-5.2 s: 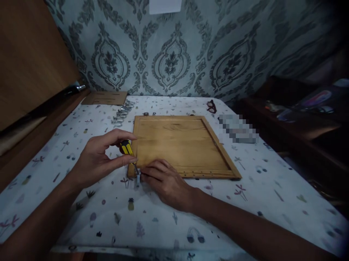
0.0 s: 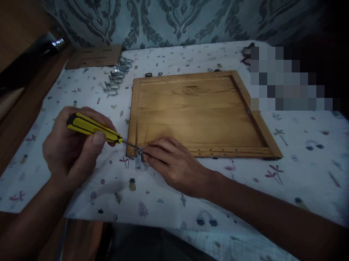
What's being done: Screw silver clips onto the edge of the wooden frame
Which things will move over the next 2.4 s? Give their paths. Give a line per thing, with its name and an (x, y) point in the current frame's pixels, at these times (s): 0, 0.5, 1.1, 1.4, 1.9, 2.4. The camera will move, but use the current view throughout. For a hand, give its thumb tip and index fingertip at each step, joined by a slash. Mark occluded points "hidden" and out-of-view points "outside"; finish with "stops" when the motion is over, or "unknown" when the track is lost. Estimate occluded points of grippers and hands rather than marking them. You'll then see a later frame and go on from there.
yellow and black screwdriver: (104, 133) (115, 122) (98, 117) (101, 125) (111, 136) hidden
left hand: (106, 134)/(106, 128) (126, 124)/(119, 96) (88, 70)/(106, 98) (98, 71)/(110, 111) unknown

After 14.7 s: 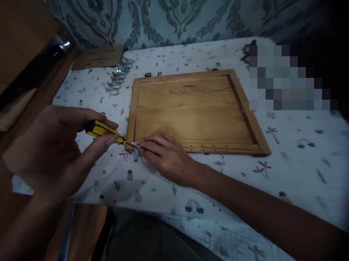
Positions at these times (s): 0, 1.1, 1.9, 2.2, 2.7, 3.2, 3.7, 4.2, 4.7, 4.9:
yellow and black screwdriver: hidden (104, 143) (103, 144) (106, 143) (109, 138) (108, 137) (110, 137) (112, 135) (115, 133) (115, 132)

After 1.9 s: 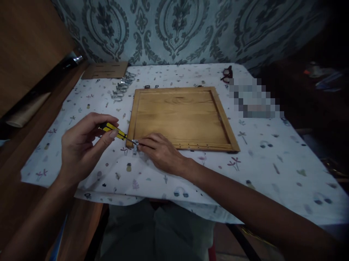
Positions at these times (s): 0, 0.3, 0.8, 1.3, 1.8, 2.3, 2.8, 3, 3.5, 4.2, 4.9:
yellow and black screwdriver: (117, 133) (118, 133) (120, 130) (119, 130) (121, 129) (122, 128) (124, 126) stops
left hand: (116, 130)/(120, 120) (121, 135)/(117, 121) (120, 135)/(116, 117) (119, 137)/(119, 114) (120, 135)/(119, 113) (121, 134)/(125, 114) (125, 131)/(127, 111) (124, 130)/(124, 113) (125, 131)/(126, 109) stops

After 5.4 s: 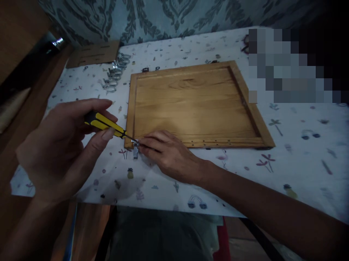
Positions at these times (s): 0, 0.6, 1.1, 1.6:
left hand: (113, 135)/(108, 100) (120, 134)/(114, 105) (116, 129)/(112, 99) (114, 128)/(117, 96)

